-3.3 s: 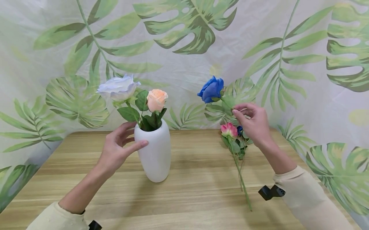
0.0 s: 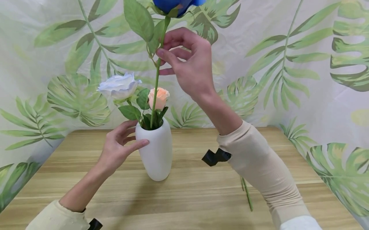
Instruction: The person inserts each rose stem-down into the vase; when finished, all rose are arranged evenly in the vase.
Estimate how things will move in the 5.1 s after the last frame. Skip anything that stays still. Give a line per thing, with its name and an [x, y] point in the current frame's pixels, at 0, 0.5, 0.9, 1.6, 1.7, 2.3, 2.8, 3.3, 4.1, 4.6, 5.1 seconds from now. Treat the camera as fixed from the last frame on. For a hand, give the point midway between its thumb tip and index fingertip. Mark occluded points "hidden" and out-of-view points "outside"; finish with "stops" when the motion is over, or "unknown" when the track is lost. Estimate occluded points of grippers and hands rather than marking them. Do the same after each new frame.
large bright blue rose: [175, 6] [153, 10] [153, 32] [144, 41] [144, 44] [147, 45] [144, 56] [148, 68] [153, 82] [148, 94] [147, 95]
right hand: [153, 50] [142, 64] [141, 75] [139, 75] [141, 75] [147, 71] [147, 80] [149, 93] [152, 104] [150, 112] [148, 107]

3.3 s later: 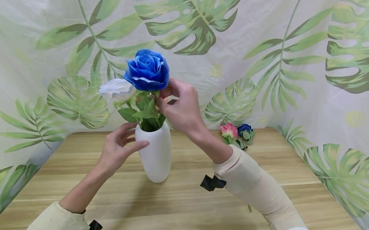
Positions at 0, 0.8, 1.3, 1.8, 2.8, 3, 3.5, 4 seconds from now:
large bright blue rose: [148, 71] [153, 84] [148, 96] [147, 97] [151, 110] stops
right hand: [149, 95] [151, 106] [149, 114] [148, 109] [160, 114] [176, 114] [220, 127] [225, 140]

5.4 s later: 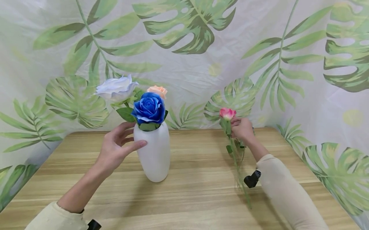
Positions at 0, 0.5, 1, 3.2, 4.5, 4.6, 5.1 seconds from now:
pink rose: [227, 114] [226, 88] [232, 59] hidden [182, 11] [178, 14] [166, 42]
right hand: [224, 125] [224, 105] [225, 89] unknown

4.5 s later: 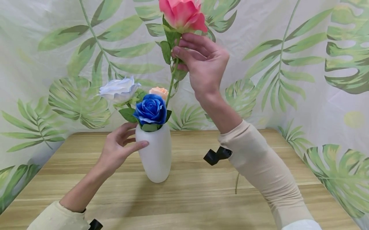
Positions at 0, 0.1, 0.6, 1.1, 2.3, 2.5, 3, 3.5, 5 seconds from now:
pink rose: [183, 14] [179, 17] [168, 44] [172, 61] [165, 75] [167, 76] [165, 86] [164, 91] [169, 90]
right hand: [170, 45] [169, 49] [161, 74] [160, 85] [162, 82] [163, 79] [160, 88] [160, 93] [239, 134]

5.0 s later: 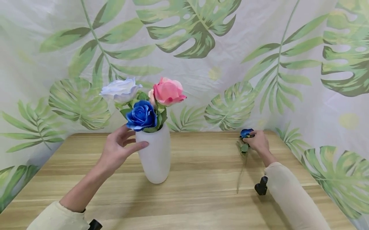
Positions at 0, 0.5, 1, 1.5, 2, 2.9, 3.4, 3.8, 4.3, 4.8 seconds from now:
dark blue rose with thin stem: [247, 134] [249, 133] [248, 128] [242, 114] [236, 100] [227, 86] [221, 82] [218, 72] [219, 40] [213, 10]
right hand: [239, 136] [243, 142] [246, 135] [240, 124] [234, 113] [224, 98] [218, 95] [214, 88] [215, 63] [203, 26]

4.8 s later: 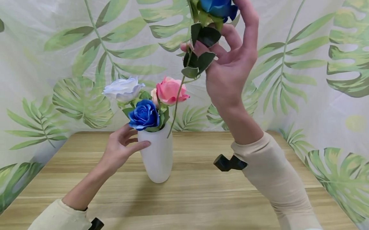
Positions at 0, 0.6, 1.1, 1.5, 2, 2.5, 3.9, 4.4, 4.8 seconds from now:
dark blue rose with thin stem: [218, 9] [206, 9] [179, 28] [177, 34] [170, 42] [173, 40] [162, 66] [165, 76] [166, 79]
right hand: [207, 24] [198, 24] [181, 48] [176, 47] [169, 48] [173, 43] [159, 67] [165, 80] [164, 82]

